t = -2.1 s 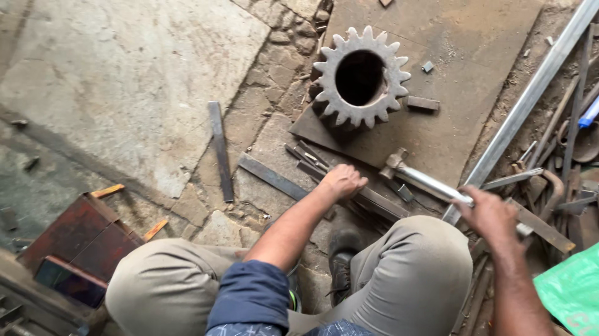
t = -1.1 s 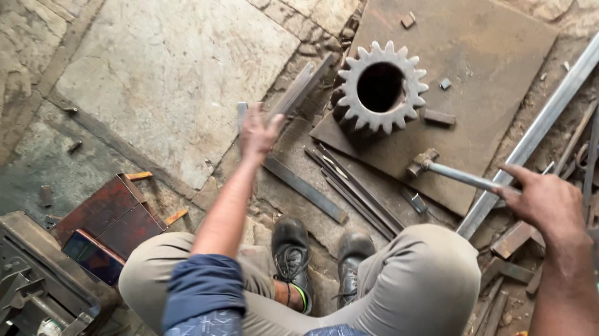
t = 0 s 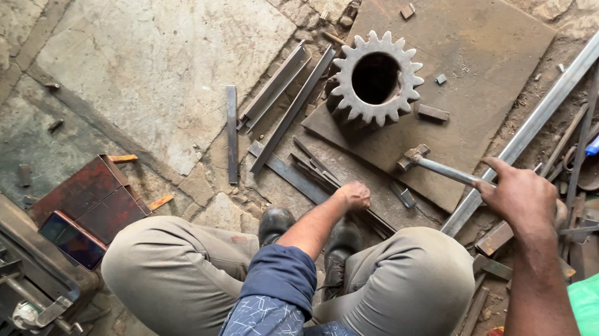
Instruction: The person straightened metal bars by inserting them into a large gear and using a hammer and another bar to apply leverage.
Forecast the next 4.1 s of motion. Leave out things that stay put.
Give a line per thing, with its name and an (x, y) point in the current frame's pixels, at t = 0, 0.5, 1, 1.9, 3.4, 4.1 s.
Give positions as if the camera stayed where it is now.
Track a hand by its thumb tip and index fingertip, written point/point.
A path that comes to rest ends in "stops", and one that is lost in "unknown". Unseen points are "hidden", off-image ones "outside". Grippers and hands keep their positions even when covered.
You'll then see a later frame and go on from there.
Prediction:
long angle iron bar: (342, 194) (336, 194) (288, 105) (310, 121) (361, 74) (398, 20)
left hand: (364, 202)/(360, 199) (356, 200)/(359, 196) (274, 127)/(269, 114) (244, 150)/(226, 146) (364, 100)/(379, 108) (392, 43)/(420, 38)
right hand: (473, 187)/(488, 161) (485, 185)/(497, 165) (489, 193)/(503, 175) (485, 178)/(498, 156) (480, 188)/(494, 163) (478, 204)/(493, 186)

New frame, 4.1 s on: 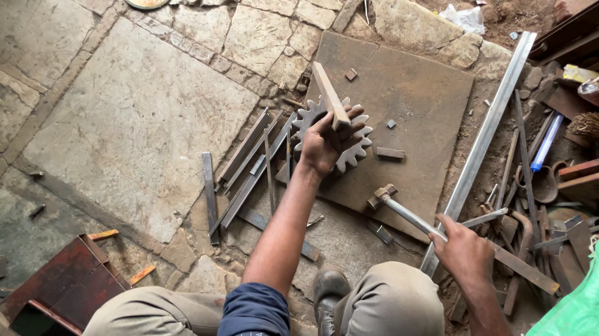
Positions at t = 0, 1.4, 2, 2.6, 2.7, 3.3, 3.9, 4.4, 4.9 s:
hammer with steel handle: (407, 215) (384, 228) (582, 229) (477, 104) (575, 114) (380, 166) (368, 186) (367, 187) (399, 187)
long angle iron bar: (331, 95) (322, 123) (337, 123) (342, 128) (343, 126) (326, 123) (334, 98) (330, 100) (328, 141)
left hand: (327, 113)/(348, 107) (311, 178)/(324, 188) (319, 170)/(327, 187) (325, 173)/(319, 185) (326, 177)/(315, 185) (323, 181)/(314, 185) (332, 119)/(361, 117) (322, 110)/(352, 111) (308, 197)/(292, 186)
right hand: (432, 237)/(441, 220) (407, 283)/(408, 276) (441, 216)/(447, 217) (397, 179)/(405, 183) (416, 166)/(422, 171) (387, 193)/(389, 205) (373, 211)/(379, 220) (372, 210)/(376, 218) (403, 224)/(391, 236)

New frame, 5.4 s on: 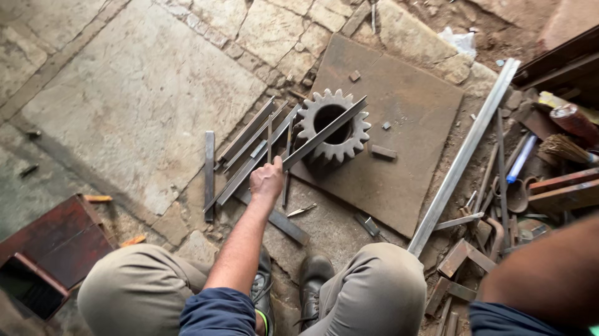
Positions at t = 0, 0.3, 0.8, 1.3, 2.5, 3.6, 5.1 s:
hammer with steel handle: (374, 155) (368, 138) (355, 182) (354, 181) (525, 151) (361, 170) (353, 179)
long angle iron bar: (318, 137) (315, 136) (336, 107) (340, 92) (324, 151) (200, 94) (200, 94)
long angle iron bar: (257, 156) (257, 156) (257, 156) (257, 156) (257, 156) (266, 138) (337, 90)
left hand: (279, 170)/(275, 165) (282, 173)/(275, 169) (339, 136)/(335, 122) (329, 87)/(350, 107) (323, 206)/(313, 210) (252, 170)/(241, 165) (335, 110)/(345, 106)
right hand: (412, 165)/(411, 175) (369, 164)/(367, 172) (361, 206)/(361, 213) (357, 205)/(360, 219) (406, 154)/(403, 158) (366, 198)/(368, 215) (364, 205)/(364, 219)

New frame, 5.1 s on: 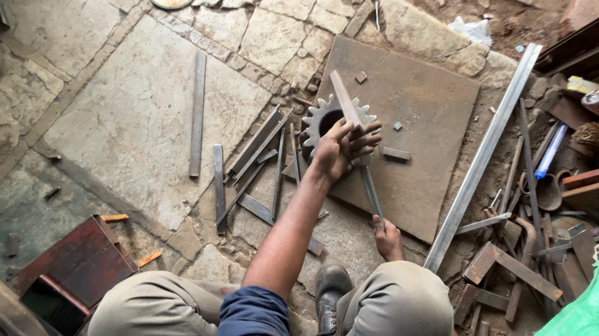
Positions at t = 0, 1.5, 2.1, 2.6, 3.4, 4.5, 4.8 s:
hammer with steel handle: (370, 189) (378, 173) outside (470, 102) (376, 173) (376, 178) (377, 178)
long angle iron bar: (346, 105) (347, 111) (353, 110) (347, 126) (337, 126) (355, 92) (351, 118)
left hand: (346, 123)/(357, 117) (339, 161)/(344, 176) (345, 160)/(345, 175) (340, 176)/(335, 188) (331, 176)/(333, 184) (348, 104)/(363, 112) (346, 164)/(342, 161)
right hand: (382, 217)/(382, 231) (390, 197)/(380, 211) outside (458, 135)/(443, 157) (379, 189)/(381, 203) (378, 196)/(380, 209) (379, 196)/(380, 209)

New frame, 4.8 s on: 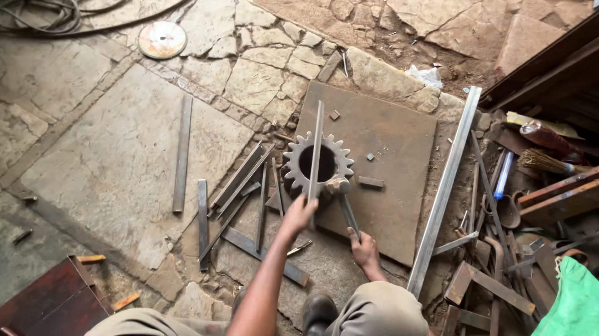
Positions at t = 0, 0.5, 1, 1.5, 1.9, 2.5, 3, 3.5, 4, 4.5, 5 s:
hammer with steel handle: (347, 211) (496, 198) (368, 167) (350, 187) (348, 194) (349, 189) (355, 198) (357, 214) (349, 227) (356, 240) (355, 240)
long angle iron bar: (315, 157) (319, 169) (315, 168) (331, 88) (322, 153) (320, 168) (322, 160) (322, 160) (321, 184) (314, 170) (309, 185)
left hand: (316, 200)/(312, 197) (315, 194)/(312, 208) (311, 201)/(304, 215) (314, 148)/(325, 160) (318, 198)/(308, 195) (312, 225)/(295, 209) (252, 263)/(236, 247) (262, 258)/(247, 234) (298, 242)/(282, 223) (300, 228)/(282, 202) (296, 227)/(304, 229)
right hand: (351, 228)/(354, 241) (477, 223)/(440, 208) (373, 189)/(369, 198) (358, 205)/(361, 217) (358, 212)/(359, 223) (357, 209)/(362, 219) (351, 229)/(357, 228) (366, 233)/(372, 226) (371, 243)/(370, 229) (376, 277)/(376, 252) (356, 236)/(344, 239)

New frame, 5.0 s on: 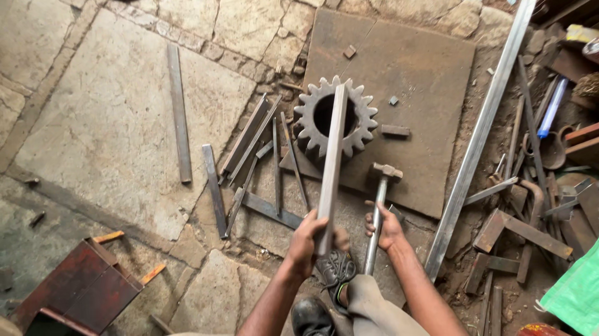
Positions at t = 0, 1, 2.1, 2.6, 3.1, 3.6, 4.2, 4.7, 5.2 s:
hammer with steel handle: (380, 205) (394, 194) (486, 97) (370, 160) (368, 165) (367, 165) (370, 167) (368, 166) (364, 165)
long angle iron bar: (332, 166) (342, 121) (336, 149) (297, 158) (192, 126) (201, 132) (203, 119) (192, 133) (192, 133)
short rusty angle iron bars: (248, 136) (248, 136) (248, 136) (248, 136) (248, 136) (248, 136) (248, 136) (253, 127) (258, 124)
left hand: (323, 216)/(331, 214) (337, 177)/(352, 183) (322, 208)/(322, 224) (297, 225)/(289, 227) (213, 189)/(189, 178) (247, 162)/(229, 149) (222, 166)/(202, 148) (251, 159)/(240, 150) (250, 157)/(241, 153)
right hand: (380, 203)/(368, 204) (396, 202)/(384, 213) (429, 115)/(414, 120) (375, 178)/(378, 179) (371, 178)/(376, 190) (370, 179)/(372, 194) stops

